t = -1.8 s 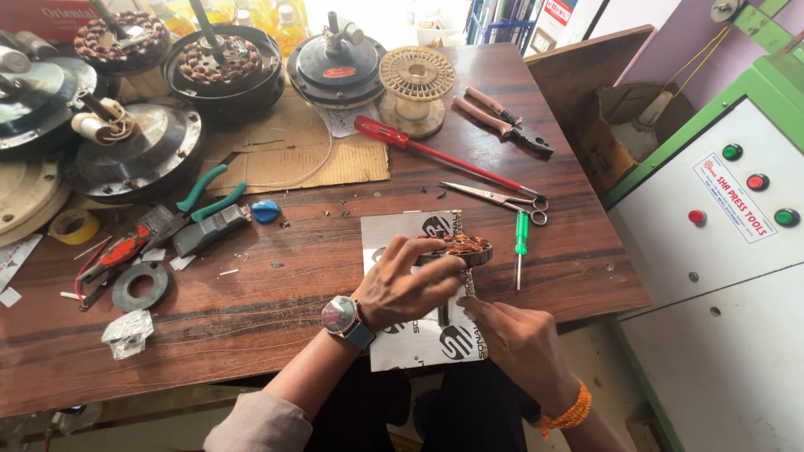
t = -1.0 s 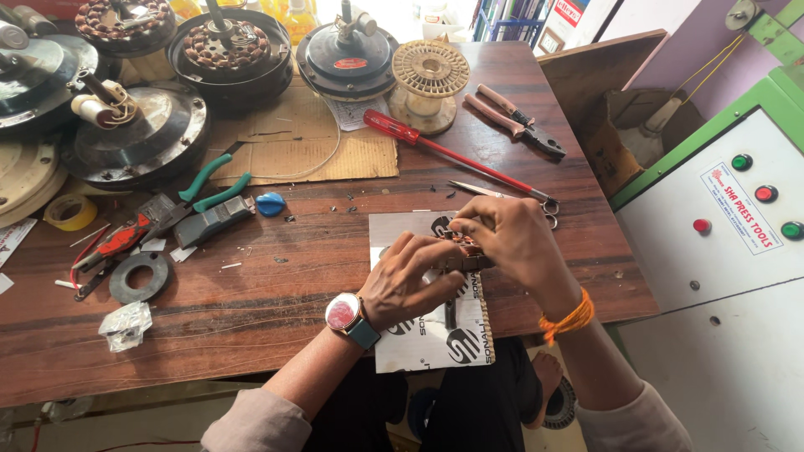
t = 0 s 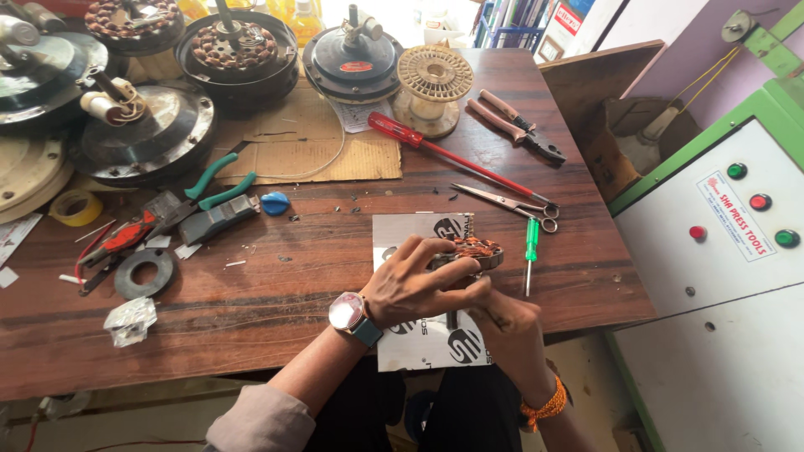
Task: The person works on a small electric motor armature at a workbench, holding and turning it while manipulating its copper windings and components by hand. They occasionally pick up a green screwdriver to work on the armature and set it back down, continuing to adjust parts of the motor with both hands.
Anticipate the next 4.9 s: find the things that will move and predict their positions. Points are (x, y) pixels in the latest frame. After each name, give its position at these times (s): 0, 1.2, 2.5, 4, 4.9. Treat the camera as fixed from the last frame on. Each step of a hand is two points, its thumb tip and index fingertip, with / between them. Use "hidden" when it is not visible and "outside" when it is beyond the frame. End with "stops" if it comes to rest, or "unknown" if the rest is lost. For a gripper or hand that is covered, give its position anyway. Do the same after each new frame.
left hand: (462, 290)/(486, 285) (477, 284)/(478, 239) (460, 274)/(452, 237) (460, 277)/(448, 276) (475, 280)/(473, 244)
right hand: (466, 304)/(466, 291) (471, 212)/(466, 211) (472, 295)/(468, 284) (502, 247)/(503, 240) (532, 256)/(529, 249)

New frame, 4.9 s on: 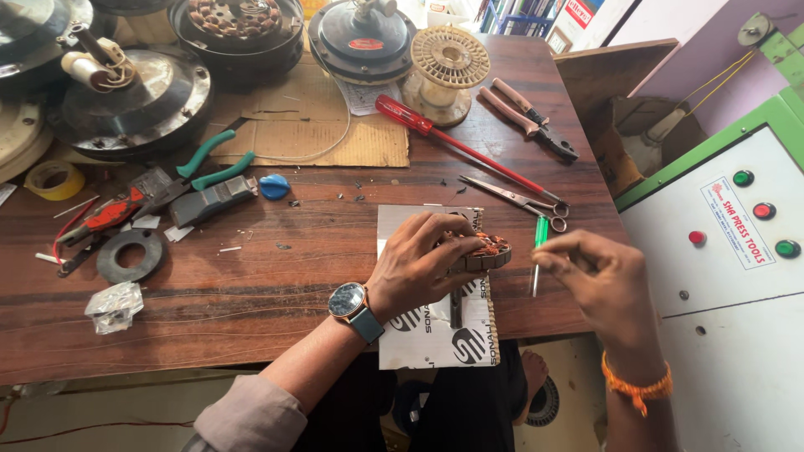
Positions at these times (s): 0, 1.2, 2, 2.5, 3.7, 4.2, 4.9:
left hand: (478, 277)/(479, 240) (463, 279)/(446, 280) (469, 277)/(459, 274) (477, 285)/(487, 238) (468, 279)/(480, 238) (471, 284)/(504, 292) (465, 274)/(443, 275)
right hand: (540, 256)/(536, 249) (485, 312)/(484, 300) (475, 241)/(475, 238) (475, 208)/(476, 208) (499, 281)/(497, 270) (473, 305)/(471, 297) (493, 270)/(493, 255)

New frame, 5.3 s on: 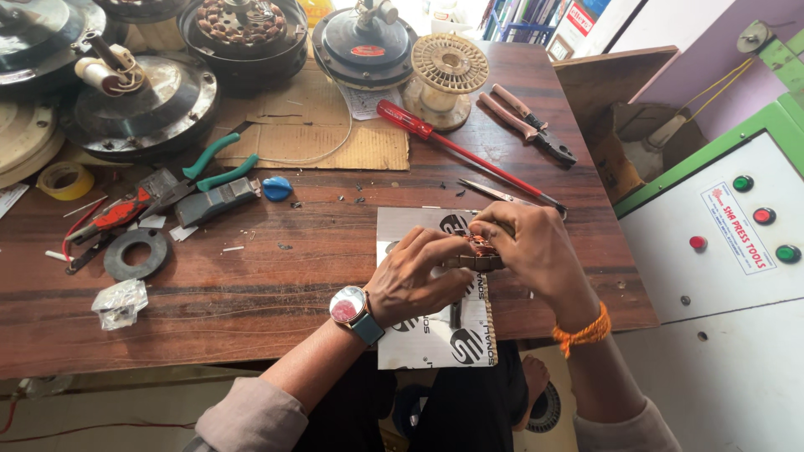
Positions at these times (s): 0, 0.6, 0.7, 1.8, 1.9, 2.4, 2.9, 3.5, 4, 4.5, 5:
left hand: (469, 281)/(468, 272) (483, 278)/(487, 243) (481, 278)/(488, 241) (471, 271)/(461, 271) (471, 273)/(463, 273) (483, 279)/(487, 244) (478, 275)/(490, 258) (467, 280)/(462, 276) (467, 275)/(462, 275) (482, 277)/(486, 241) (472, 284)/(499, 286)
right hand: (476, 224)/(474, 219) (505, 278)/(507, 271) (503, 281)/(499, 277) (479, 232)/(482, 226) (474, 225)/(476, 224) (523, 239)/(523, 238) (494, 296)/(495, 288) (499, 303)/(500, 296) (473, 226)/(474, 229) (517, 256)/(516, 250) (475, 300)/(476, 286)

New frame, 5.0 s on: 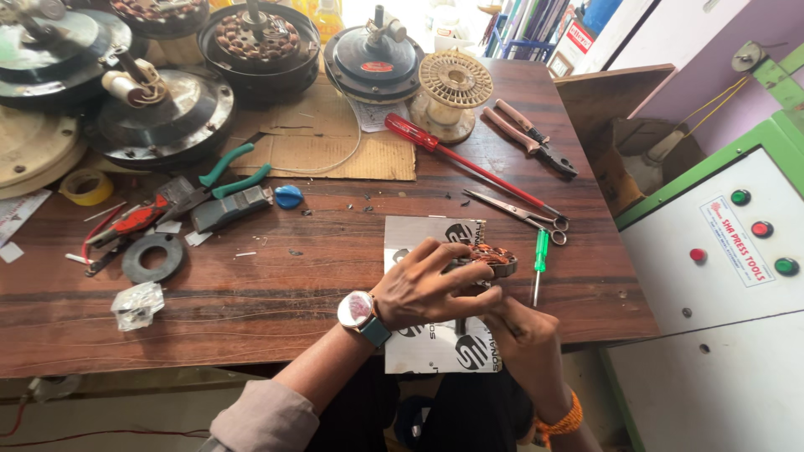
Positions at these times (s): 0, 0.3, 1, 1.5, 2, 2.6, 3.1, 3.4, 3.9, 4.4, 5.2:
left hand: (476, 293)/(502, 294) (469, 283)/(458, 284) (467, 279)/(461, 278) (482, 289)/(490, 248) (480, 285)/(487, 249) (483, 283)/(490, 252) (473, 284)/(476, 283) (467, 284)/(458, 286) (471, 285)/(477, 281) (472, 285)/(487, 249) (467, 281)/(486, 247)
right hand: (478, 308)/(479, 295) (497, 315)/(496, 303) (469, 247)/(469, 246) (490, 231)/(492, 233) (506, 285)/(503, 271) (517, 288)/(507, 269) (494, 317)/(496, 302) (491, 275)/(492, 266) (475, 236)/(473, 235) (507, 264)/(505, 256) (496, 299)/(492, 293)

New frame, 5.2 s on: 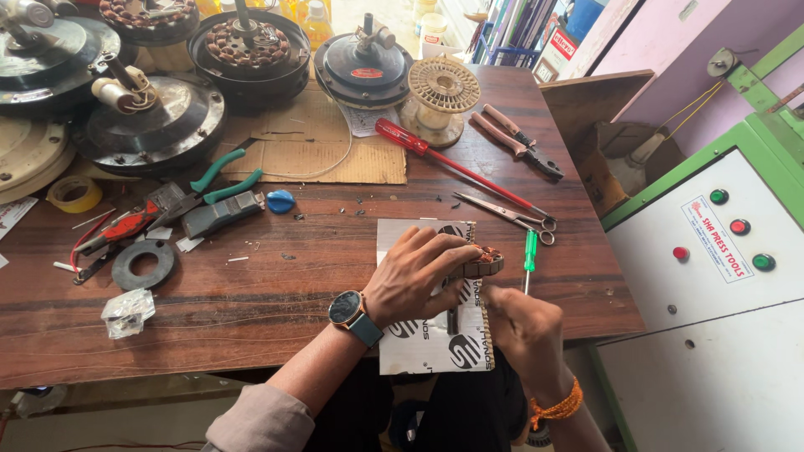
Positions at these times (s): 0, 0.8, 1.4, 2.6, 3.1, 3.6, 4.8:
left hand: (459, 282)/(477, 248) (460, 285)/(449, 283) (465, 281)/(462, 283) (471, 284)/(473, 252) (468, 300)/(493, 275) (467, 278)/(459, 270) (473, 284)/(478, 248)
right hand: (487, 299)/(484, 294) (469, 257)/(474, 249) (486, 235)/(482, 233) (501, 285)/(501, 273) (470, 324)/(465, 317) (476, 322)/(473, 313) (504, 271)/(502, 258)

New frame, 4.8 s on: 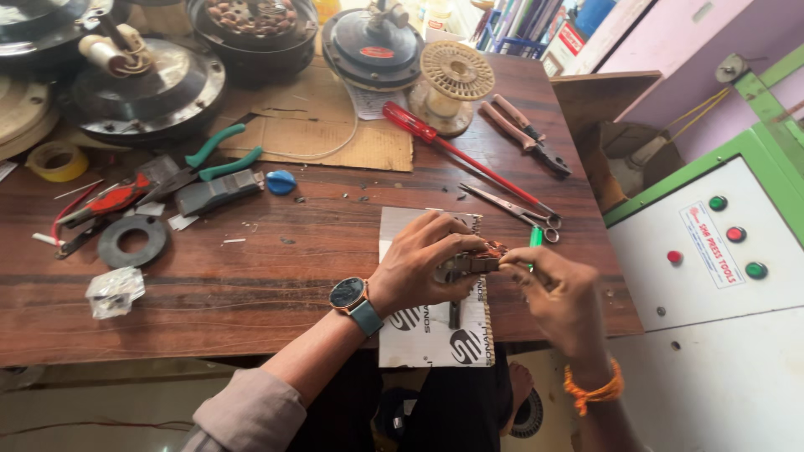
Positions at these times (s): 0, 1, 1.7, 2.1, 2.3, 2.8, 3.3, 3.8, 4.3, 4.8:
copper-wound motor armature with shaft: (469, 260) (471, 251) (477, 253) (476, 253) (474, 253) (470, 259) (471, 258) (477, 259) (464, 252) (447, 255)
left hand: (473, 278)/(482, 243) (461, 267)/(456, 278) (468, 268)/(465, 278) (473, 271)/(465, 279) (468, 276)/(465, 278) (472, 285)/(482, 246) (473, 277)/(485, 243) (473, 267)/(496, 263) (437, 265)/(480, 258) (427, 295)/(449, 291)
right hand: (506, 267)/(504, 254) (480, 308)/(480, 297) (482, 238)/(479, 239) (468, 227)/(472, 227) (459, 212)/(467, 209) (517, 257)/(515, 249) (478, 294)/(476, 286) (441, 312)/(442, 309) (433, 315)/(432, 308) (424, 326)/(425, 325)

